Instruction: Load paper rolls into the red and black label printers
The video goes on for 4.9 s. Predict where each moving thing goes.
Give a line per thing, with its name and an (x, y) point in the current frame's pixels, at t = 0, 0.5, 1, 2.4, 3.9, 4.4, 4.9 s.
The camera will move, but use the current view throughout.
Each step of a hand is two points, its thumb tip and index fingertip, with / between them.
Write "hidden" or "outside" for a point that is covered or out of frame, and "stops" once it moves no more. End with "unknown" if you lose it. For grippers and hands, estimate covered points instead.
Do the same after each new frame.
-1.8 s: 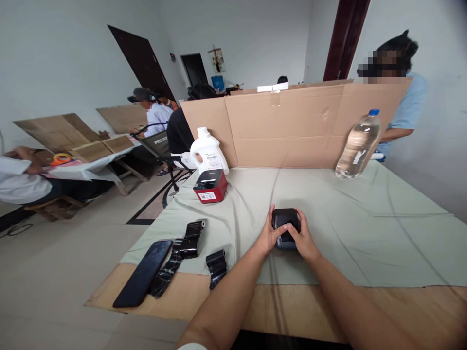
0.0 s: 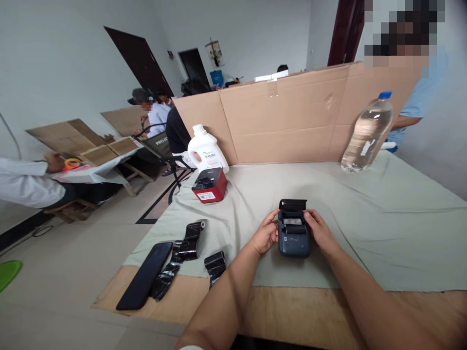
white roll with black tail: (293, 222) (293, 222) (293, 228) (191, 265) hidden hidden hidden
black paper roll: (193, 236) (193, 236) (193, 236) (193, 236) (277, 284) (294, 232) (292, 233)
left hand: (280, 227)/(281, 209) (282, 223)/(286, 222) (282, 226)/(282, 220) (185, 270)/(191, 260) (278, 299)/(288, 284) (295, 236)/(296, 228) (294, 236)/(295, 230)
right hand: (304, 213)/(301, 213) (301, 214)/(300, 224) stops

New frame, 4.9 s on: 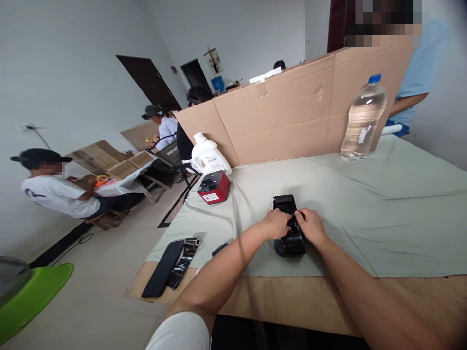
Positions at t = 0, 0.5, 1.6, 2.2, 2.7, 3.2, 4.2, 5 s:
black label printer: (289, 236) (288, 233) (288, 234) (285, 230) (285, 230) (279, 222) (372, 173) (372, 173)
left hand: (289, 229)/(292, 223) (273, 212)/(273, 205) (281, 217)/(280, 211) (278, 216)/(275, 208) (278, 217)/(275, 208) (268, 208)/(269, 208) (280, 217)/(277, 218) (226, 177)/(226, 179)
right hand: (297, 211)/(295, 216) (298, 210)/(296, 218) (293, 211)/(292, 213) (285, 220)/(285, 212) (284, 219)/(285, 212) (286, 219)/(283, 213) (388, 173)/(393, 171) (297, 216)/(295, 217)

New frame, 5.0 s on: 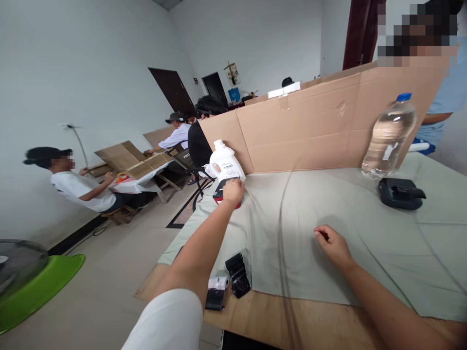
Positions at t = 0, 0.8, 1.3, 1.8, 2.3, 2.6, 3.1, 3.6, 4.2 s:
red label printer: (222, 193) (242, 196) (309, 237) (312, 244) (310, 246) (308, 244) (311, 248) (313, 248) (314, 250)
black paper roll: hidden hidden hidden hidden hidden hidden (309, 238) (310, 237) (297, 233)
left hand: (245, 185)/(243, 187) (245, 193)/(233, 188) (319, 246)/(300, 228) (339, 282)/(311, 250) (284, 251)/(291, 225) (288, 253)/(286, 217) (287, 250)/(286, 219) (305, 240)/(316, 233) (294, 241)/(293, 226)
right hand: (317, 232)/(315, 233) (315, 232)/(313, 235) (324, 230)/(319, 213) (329, 226)/(316, 214) (319, 265)/(316, 258) (313, 267)/(315, 265) (332, 250)/(321, 238) (337, 230)/(327, 227) (336, 229)/(327, 227)

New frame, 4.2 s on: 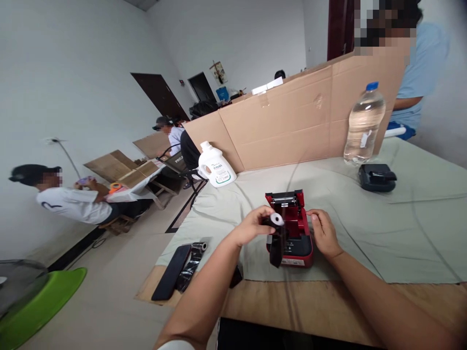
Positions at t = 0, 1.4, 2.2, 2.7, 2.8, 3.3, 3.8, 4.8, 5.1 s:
black paper roll: (195, 256) (216, 244) (291, 231) (288, 231) (288, 231) hidden hidden hidden hidden
black paper roll: (276, 223) hidden (217, 235) stops
left hand: (274, 230)/(273, 217) (215, 247)/(224, 234) (294, 233)/(295, 228) (275, 201)/(276, 192) (273, 201)/(274, 189) (261, 229)/(276, 220) (264, 239)/(278, 228) (265, 229)/(272, 215) (269, 229)/(273, 214)
right hand: (314, 215)/(307, 215) (311, 215)/(307, 213) (310, 221)/(303, 218) (301, 240)/(296, 241) (300, 243)/(294, 242) (289, 263)/(288, 256) (285, 249)/(285, 232) (309, 215)/(303, 216) (311, 216)/(303, 214)

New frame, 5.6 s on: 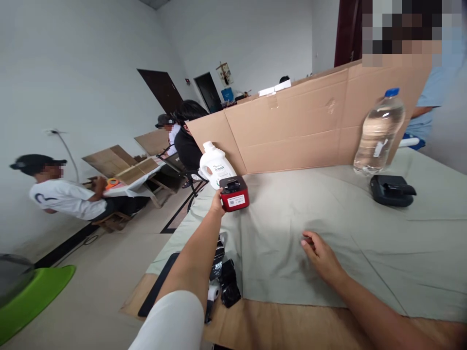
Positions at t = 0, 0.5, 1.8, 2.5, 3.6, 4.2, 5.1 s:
black label printer: (391, 191) (391, 191) (391, 191) (348, 194) (295, 236) (294, 239) (298, 253)
red label printer: (234, 193) (222, 198) stops
left hand: (224, 188)/(228, 190) (212, 195)/(211, 196) (290, 243)/(290, 235) (294, 239)/(292, 235) (281, 230)/(279, 220) (281, 230)/(280, 226) (285, 237)/(288, 230)
right hand: (304, 241)/(302, 234) (302, 242)/(301, 236) (336, 226)/(337, 215) (345, 202)/(360, 189) (297, 235)/(305, 218) (297, 240)/(302, 218) (309, 224)/(313, 238)

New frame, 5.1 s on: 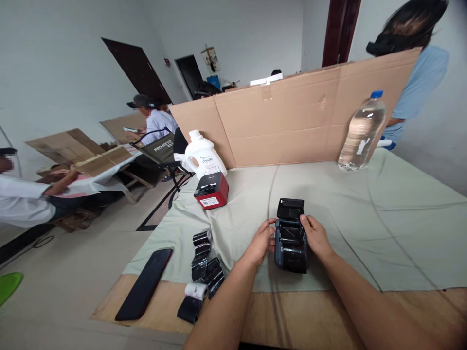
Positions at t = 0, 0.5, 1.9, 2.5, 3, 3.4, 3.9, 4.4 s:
black paper roll: (290, 234) (290, 234) (285, 243) (276, 232) (204, 281) (181, 264) stops
black paper roll: (201, 240) (201, 240) (201, 240) (201, 240) (201, 240) (201, 240) (205, 243) (251, 272)
left hand: (278, 228)/(280, 222) (274, 226)/(275, 228) (290, 245)/(289, 239) (284, 237)/(279, 224) (211, 294)/(213, 267) (185, 263)/(186, 252) (201, 245)/(211, 231) (242, 290)/(259, 265)
right hand: (301, 215)/(303, 229) (295, 220)/(300, 233) (294, 221)/(296, 231) stops

